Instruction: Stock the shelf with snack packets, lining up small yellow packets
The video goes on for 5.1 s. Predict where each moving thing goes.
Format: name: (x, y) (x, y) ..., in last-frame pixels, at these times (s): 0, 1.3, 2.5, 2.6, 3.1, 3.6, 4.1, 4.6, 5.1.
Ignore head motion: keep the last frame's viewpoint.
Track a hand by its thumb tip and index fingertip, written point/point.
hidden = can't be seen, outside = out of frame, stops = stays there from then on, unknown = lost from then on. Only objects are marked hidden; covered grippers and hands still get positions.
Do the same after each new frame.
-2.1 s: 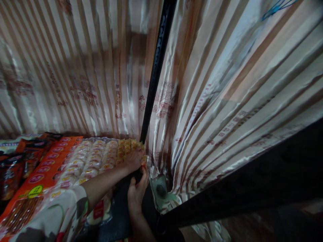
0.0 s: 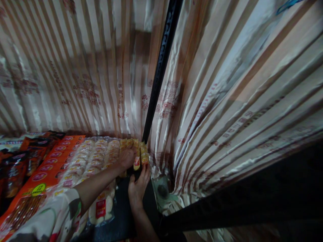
small yellow packet with red label: (123, 172) (123, 166) (123, 170) (123, 170) (128, 163) stops
left hand: (134, 153)/(136, 154) (134, 172)/(137, 171) (121, 162)/(123, 160) (120, 162)/(123, 162) (124, 155)/(127, 156) (125, 155)/(128, 156) (126, 155)/(129, 156) (125, 158)/(126, 154) (132, 174)/(132, 169)
right hand: (136, 176)/(145, 163) (137, 173)/(143, 163) (128, 182)/(126, 172) (128, 182)/(126, 173) (133, 179)/(131, 170) (131, 180)/(129, 171) (130, 180)/(127, 169) (139, 176)/(144, 165) (138, 176)/(144, 163)

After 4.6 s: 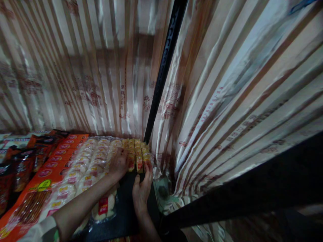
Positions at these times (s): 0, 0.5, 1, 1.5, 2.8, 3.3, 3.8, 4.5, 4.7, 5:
small yellow packet with red label: (131, 163) (131, 163) (131, 162) (128, 160) (128, 160) (128, 160) (125, 160) stops
small yellow packet with red label: (140, 165) (139, 164) (139, 165) hidden hidden hidden (132, 159) stops
small yellow packet with red label: (147, 163) (146, 161) (146, 161) hidden (144, 161) (143, 160) (141, 158) stops
left hand: (127, 158)/(128, 154) (134, 174)/(134, 169) (134, 173)/(136, 168) (145, 169)/(150, 165) (140, 167)/(146, 164) (141, 168)/(144, 162) (137, 175)/(139, 163) (134, 174)/(135, 161) stops
right hand: (140, 176)/(146, 165) (140, 175)/(145, 163) (140, 174)/(144, 164) (141, 173)/(143, 165) (142, 165)/(147, 159) (142, 166)/(145, 157) (142, 164)/(147, 156) (139, 159)/(146, 154) (140, 157)/(146, 154) (140, 157)/(147, 151)

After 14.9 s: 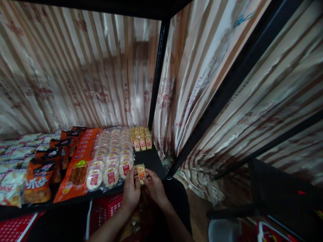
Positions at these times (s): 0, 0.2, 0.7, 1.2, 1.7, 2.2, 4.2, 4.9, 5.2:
small yellow packet with red label: (141, 173) (143, 169) (142, 164) (142, 160) (140, 153) (139, 149) hidden (138, 147) (138, 148)
left hand: (137, 178)/(137, 167) (139, 177)/(139, 166) (141, 176)/(142, 166) (143, 169)/(143, 162) (144, 159)/(144, 156) (142, 155)/(141, 152) unknown
right hand: (144, 178)/(142, 171) (145, 174)/(144, 166) (146, 169)/(144, 164) (146, 165)/(144, 159) (145, 159)/(142, 153) (143, 155)/(141, 149) (144, 156)/(142, 148) (144, 155)/(142, 148) (147, 155)/(146, 147)

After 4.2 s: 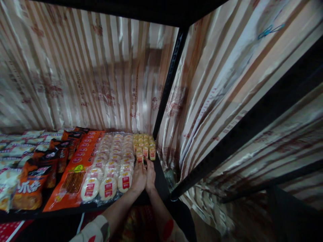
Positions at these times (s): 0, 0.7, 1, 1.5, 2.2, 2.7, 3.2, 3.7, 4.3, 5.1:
right hand: (145, 167)/(144, 158) (146, 167)/(144, 158) (149, 167)/(149, 158) (148, 167)/(146, 159) (149, 165)/(147, 156) (149, 164)/(148, 157) (150, 166)/(148, 157) (150, 166)/(149, 158) (150, 166)/(148, 157) (152, 166)/(153, 157)

